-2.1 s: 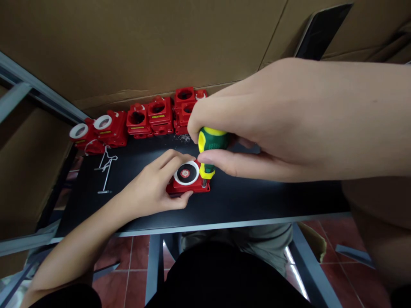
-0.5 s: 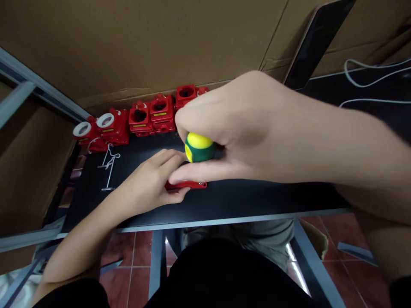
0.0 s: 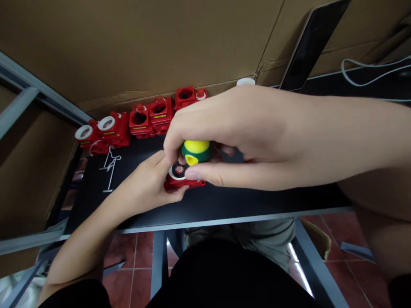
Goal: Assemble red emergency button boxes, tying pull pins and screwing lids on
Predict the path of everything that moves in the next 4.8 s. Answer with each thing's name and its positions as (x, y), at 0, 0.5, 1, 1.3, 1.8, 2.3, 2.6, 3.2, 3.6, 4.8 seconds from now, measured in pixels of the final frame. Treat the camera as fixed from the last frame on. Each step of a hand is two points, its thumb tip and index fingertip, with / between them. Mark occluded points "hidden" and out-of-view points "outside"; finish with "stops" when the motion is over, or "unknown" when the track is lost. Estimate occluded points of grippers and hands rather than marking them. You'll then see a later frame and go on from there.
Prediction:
green and yellow screwdriver: (196, 153) (192, 147) (191, 150) (196, 142) (197, 140) (191, 147) (191, 140) (192, 145) (193, 149) (187, 127)
left hand: (182, 183)/(182, 174) (181, 183)/(185, 163) (182, 182)/(181, 169) (180, 181)/(181, 163) (179, 180)/(177, 168) (179, 181)/(180, 163) (178, 179)/(179, 165) (181, 180)/(180, 166) (179, 181)/(179, 165) (181, 180)/(181, 156)
right hand: (192, 168)/(185, 176) (161, 157)/(190, 139) (185, 166)/(188, 148) (172, 155)/(171, 139) (173, 154)/(200, 133) (203, 154)/(170, 154) (169, 159)/(186, 132) (168, 174)/(190, 142) (204, 155)/(170, 161) (164, 137)/(176, 118)

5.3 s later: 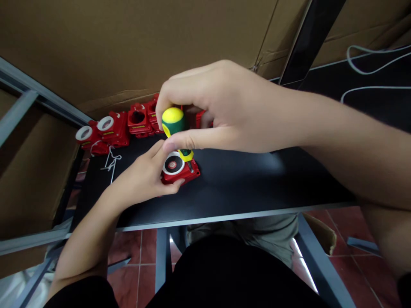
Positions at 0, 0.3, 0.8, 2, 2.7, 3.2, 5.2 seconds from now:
green and yellow screwdriver: (178, 133) (179, 136) (194, 155) (190, 140) (188, 146) (183, 141) (184, 140)
left hand: (181, 178)/(182, 152) (181, 179)/(181, 154) (181, 179)/(181, 164) (181, 178)/(184, 153) (180, 178)/(182, 161) stops
right hand: (162, 146)/(175, 132) (165, 150)/(175, 136) (186, 181)/(187, 169) (183, 151)/(179, 136) (184, 150)/(160, 153) (173, 159)/(165, 144) (152, 178)/(194, 130)

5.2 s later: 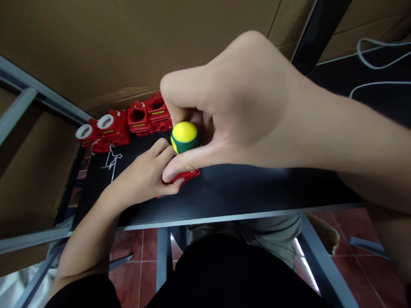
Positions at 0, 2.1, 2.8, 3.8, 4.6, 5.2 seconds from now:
red button box with white ring and black disc: (180, 175) (182, 170) (181, 170) (193, 176) (189, 174) (188, 174)
green and yellow screwdriver: (185, 139) (189, 60) (213, 148) stops
left hand: (182, 180)/(184, 163) (182, 181)/(185, 151) (182, 180)/(187, 155) (196, 187)/(199, 164) (187, 186)/(191, 157) (184, 187)/(184, 166)
right hand: (151, 179)/(196, 129) (198, 75)/(220, 74) (218, 155)/(230, 146) (267, 102)/(270, 104) (278, 101)/(278, 102) (264, 96)/(266, 92)

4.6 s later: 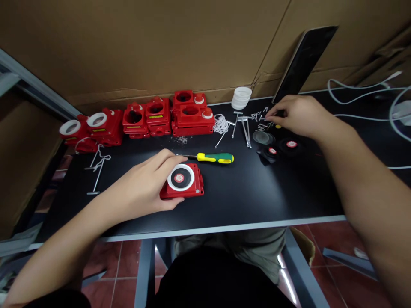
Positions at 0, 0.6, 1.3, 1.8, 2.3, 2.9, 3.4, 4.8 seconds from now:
red button box with white ring and black disc: (183, 181) (182, 181) (188, 181) (184, 171) (182, 175) (182, 175) (181, 176) (180, 171)
small silver screw: hidden (258, 109) (196, 163) (201, 158) (202, 164) (203, 166) (201, 166) (199, 164)
left hand: (181, 194)/(187, 164) (177, 195)/(179, 173) (183, 193)/(184, 172) (188, 187)/(190, 154) (179, 184)/(189, 156) (185, 191)/(190, 159) (183, 191)/(185, 163) (185, 189)/(182, 160)
right hand: (267, 120)/(267, 121) (257, 114)/(259, 111) (202, 160)/(196, 165) (209, 155)/(203, 160) (209, 159)/(204, 167) (210, 162)/(203, 168) (211, 166)/(202, 165) (203, 166)/(202, 169)

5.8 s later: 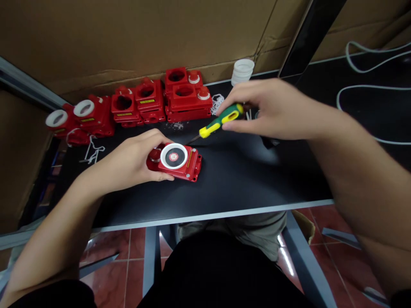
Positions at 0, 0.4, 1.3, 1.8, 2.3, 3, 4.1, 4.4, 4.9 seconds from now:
red button box with white ring and black disc: (175, 162) (177, 158) (181, 156) (182, 156) (182, 156) (181, 156) stops
green and yellow screwdriver: (217, 123) (218, 10) (208, 76) (212, 71) (204, 80) (195, 82) (197, 89) (191, 80) (198, 87)
small silver screw: (194, 151) (194, 151) (194, 151) (194, 151) (194, 151) (194, 151) (195, 140) stops
left hand: (181, 181)/(171, 153) (186, 178)/(168, 151) (189, 175)/(170, 149) (187, 172)/(170, 149) (188, 173)/(170, 149) (186, 175)/(172, 148) stops
right hand: (220, 130)/(216, 123) outside (195, 9)/(208, 76) (205, 11)/(209, 70) (189, 37)/(203, 87) (173, 43)/(194, 90) (202, 91)/(174, 92) (184, 87)/(173, 73) (173, 98)/(188, 81)

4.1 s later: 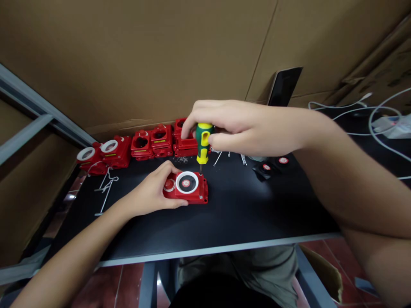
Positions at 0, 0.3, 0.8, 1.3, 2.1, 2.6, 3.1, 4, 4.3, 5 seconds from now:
green and yellow screwdriver: (203, 145) (199, 145) (204, 146) (203, 146) (198, 150) (201, 150) (198, 151) (195, 150) stops
left hand: (191, 204)/(178, 180) (191, 204)/(178, 180) (190, 203)/(179, 179) (190, 203)/(178, 180) (189, 203)/(179, 180) (190, 204)/(179, 180) (190, 205)/(179, 180) (208, 169)/(186, 156) (208, 168)/(191, 159) (206, 171)/(188, 163)
right hand: (206, 145)/(187, 145) (195, 145)/(189, 138) (187, 150)/(197, 139) (209, 151)/(203, 140) (201, 154)/(188, 153) (210, 155)/(206, 156) (198, 157)/(208, 145) (182, 155)/(194, 138) (211, 133)/(201, 130) (193, 148)/(190, 136)

